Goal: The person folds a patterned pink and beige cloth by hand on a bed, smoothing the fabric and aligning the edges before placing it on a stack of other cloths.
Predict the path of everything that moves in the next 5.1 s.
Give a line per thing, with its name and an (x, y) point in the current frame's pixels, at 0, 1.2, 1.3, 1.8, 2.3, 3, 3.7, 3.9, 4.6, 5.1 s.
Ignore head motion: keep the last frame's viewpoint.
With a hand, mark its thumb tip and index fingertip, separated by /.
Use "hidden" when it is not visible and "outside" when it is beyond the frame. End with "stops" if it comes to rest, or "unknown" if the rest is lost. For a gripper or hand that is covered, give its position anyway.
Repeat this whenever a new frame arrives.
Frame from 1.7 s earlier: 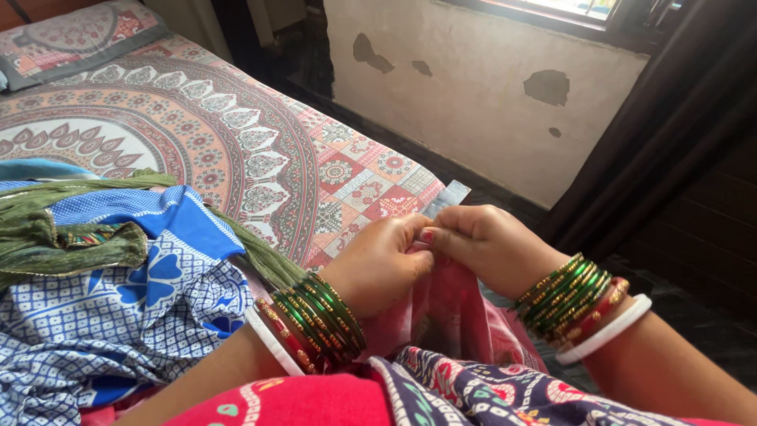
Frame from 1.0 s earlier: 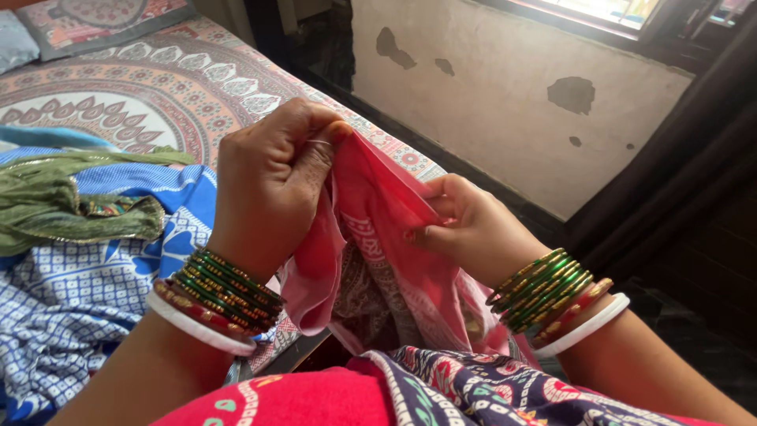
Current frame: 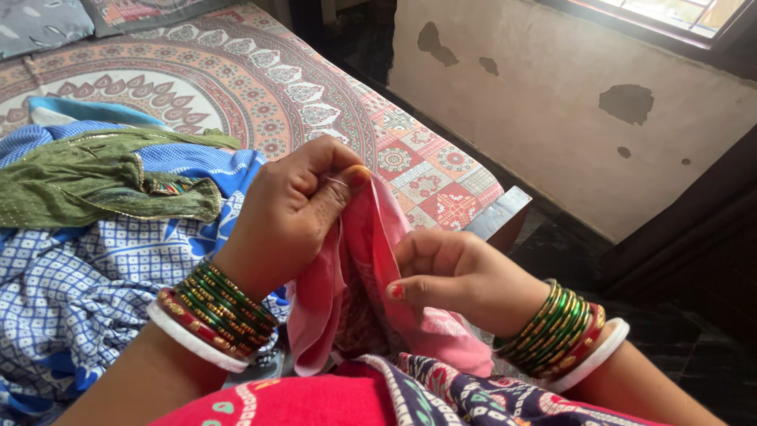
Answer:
pink and beige patterned cloth: (369, 284) (355, 292) (354, 288) (333, 272) (394, 284) (399, 336) (352, 302) (357, 292) (418, 270) (436, 287)
left hand: (351, 175)/(353, 182) (352, 219)/(355, 216) (342, 200)/(344, 199) (258, 134)/(258, 140) (244, 161)/(240, 166) (355, 272)/(347, 231) (220, 189)/(226, 189) (219, 187)/(223, 189) (224, 155)/(218, 160) (296, 111)/(283, 136)
right hand: (404, 290)/(392, 284) (381, 281)/(360, 260) (394, 299)/(378, 276) (426, 352)/(416, 330) (523, 272)/(510, 268) (452, 289)/(451, 290) (465, 297)/(467, 269) (490, 263)/(488, 236) (615, 116)/(626, 108) (700, 266)/(704, 263)

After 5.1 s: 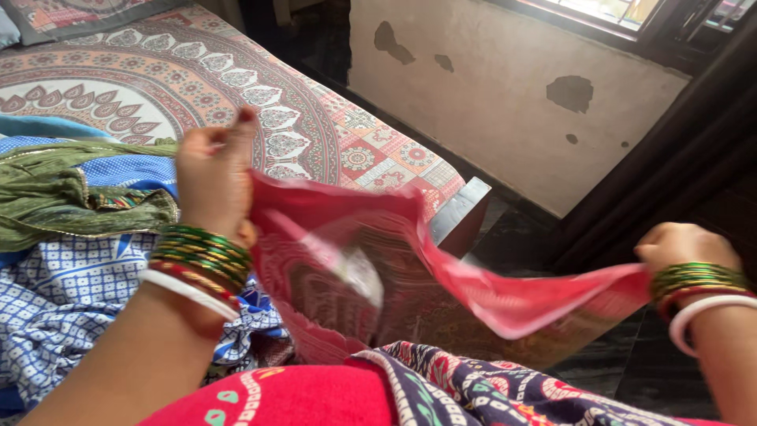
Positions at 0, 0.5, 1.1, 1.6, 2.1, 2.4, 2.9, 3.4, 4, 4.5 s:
pink and beige patterned cloth: (402, 284) (445, 322) (504, 303) (540, 332) (563, 328) (550, 324) (579, 310) (575, 309) (575, 316) (474, 256)
left hand: (247, 115)/(237, 140) (492, 189)/(452, 196) (451, 277)/(446, 265) (494, 299)/(490, 278) (543, 331)/(485, 297) (489, 314)/(480, 291) (497, 353)/(477, 338) (454, 356)/(438, 302) (397, 322)/(389, 320) (197, 147)/(199, 147)
right hand: (644, 247)/(647, 245) (433, 255)/(430, 253) (532, 217)/(515, 214) (565, 249)/(551, 246) (601, 221)/(589, 232) (603, 226)/(586, 232) (711, 195)/(699, 192) outside outside outside

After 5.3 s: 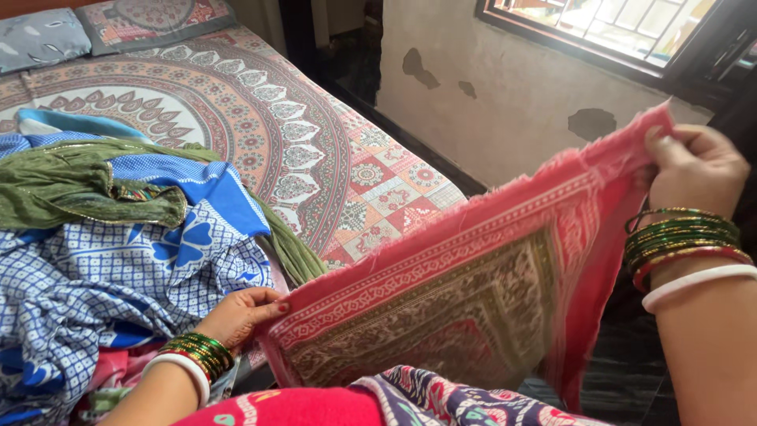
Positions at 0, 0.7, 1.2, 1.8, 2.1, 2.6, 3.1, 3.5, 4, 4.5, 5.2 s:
pink and beige patterned cloth: (461, 296) (396, 329) (457, 300) (512, 278) (515, 281) (526, 288) (547, 301) (564, 309) (572, 314) (525, 292) (501, 288)
left hand: (285, 307)/(289, 310) (425, 267)/(427, 271) (446, 290)/(426, 278) (450, 318)/(449, 297) (433, 327)/(425, 275) (443, 331)/(415, 277) (482, 375)/(446, 298) (491, 356)/(464, 299) (427, 288)/(433, 286) (361, 252)/(357, 247) (350, 285)/(344, 269)
right hand: (656, 127)/(656, 131) (416, 283)/(407, 279) (493, 223)/(489, 229) (584, 173)/(577, 175) (628, 148)/(626, 155) (664, 152)/(661, 160) (675, 172)/(674, 182) (721, 172)/(717, 184) outside (756, 120)/(754, 135) (700, 163)/(698, 171)

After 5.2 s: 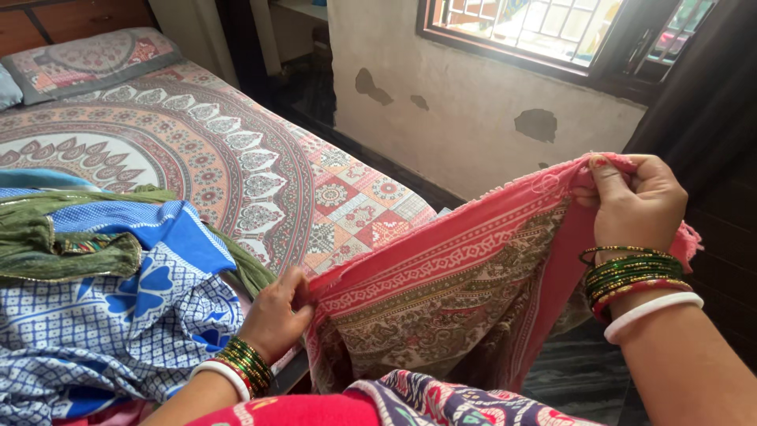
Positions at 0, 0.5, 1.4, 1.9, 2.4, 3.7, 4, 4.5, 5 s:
pink and beige patterned cloth: (450, 290) (441, 270) (474, 257) (484, 289) (494, 375) (525, 339) (511, 295) (455, 260) (414, 248)
left hand: (308, 307)/(300, 291) (317, 286)/(319, 285) (329, 206)/(332, 205) (371, 185)/(370, 191) (379, 321)/(382, 325) (455, 352)/(462, 342) (392, 332)/(397, 330) (338, 253)/(340, 256) (292, 214)/(298, 213)
right hand: (601, 155)/(601, 162) (580, 123)/(581, 132) (627, 219)/(623, 219) (698, 242)/(687, 235) (661, 415)/(657, 415) (566, 271)/(563, 276) (586, 184)/(583, 188) (550, 110)/(555, 111) (575, 116)/(578, 126)

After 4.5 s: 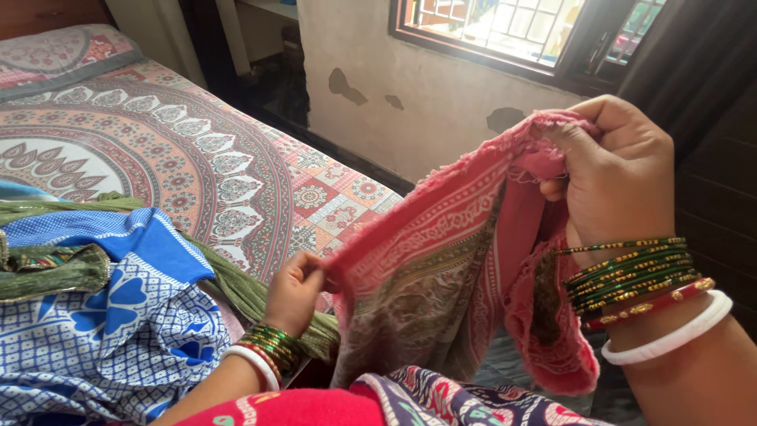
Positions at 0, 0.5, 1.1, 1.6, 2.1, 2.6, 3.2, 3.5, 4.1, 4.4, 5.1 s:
pink and beige patterned cloth: (450, 272) (408, 261) (378, 272) (373, 272) (414, 276) (462, 259) (439, 280) (430, 310) (375, 288) (339, 301) (341, 324)
left hand: (325, 266)/(327, 269) (276, 228)/(282, 226) (252, 248)/(257, 242) (264, 276)/(256, 273) (272, 263)/(266, 265) (286, 241)/(291, 225) (381, 201)/(385, 206) (447, 230)/(443, 232) (347, 248)/(344, 247) (319, 261)/(306, 246) (295, 312)/(323, 329)
right hand: (548, 119)/(553, 121) (567, 124)/(570, 133) (509, 129)/(508, 139) (491, 137)/(488, 142) (558, 149)/(556, 152) (651, 105)/(647, 103) (528, 224)/(515, 221) (443, 246)/(424, 224) (387, 216)/(383, 225) (358, 230)/(356, 236) (373, 265)/(374, 272)

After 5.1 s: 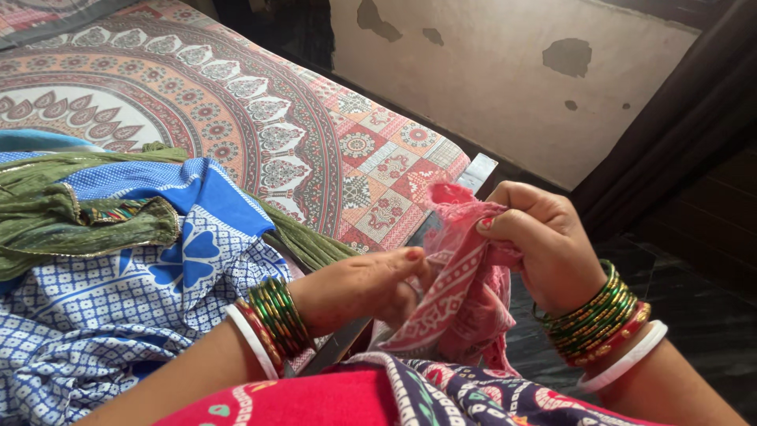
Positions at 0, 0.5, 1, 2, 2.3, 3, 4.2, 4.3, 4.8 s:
pink and beige patterned cloth: (461, 284) (465, 278) (500, 276) (606, 274) (628, 293) (635, 302) (611, 284) (599, 289) (595, 303)
left hand: (416, 272)/(444, 289) (409, 303)/(403, 293) (461, 273)/(476, 246) (417, 222)/(421, 215) (433, 278)/(442, 268) (459, 305)/(477, 298) (546, 317)/(516, 259) (551, 338)/(517, 279) (503, 338)/(509, 286)
right hand: (489, 222)/(493, 230) (537, 210)/(540, 217) (604, 215)/(606, 224) outside outside outside (727, 142)/(723, 144) (727, 145)/(722, 144) (737, 158)/(734, 164)

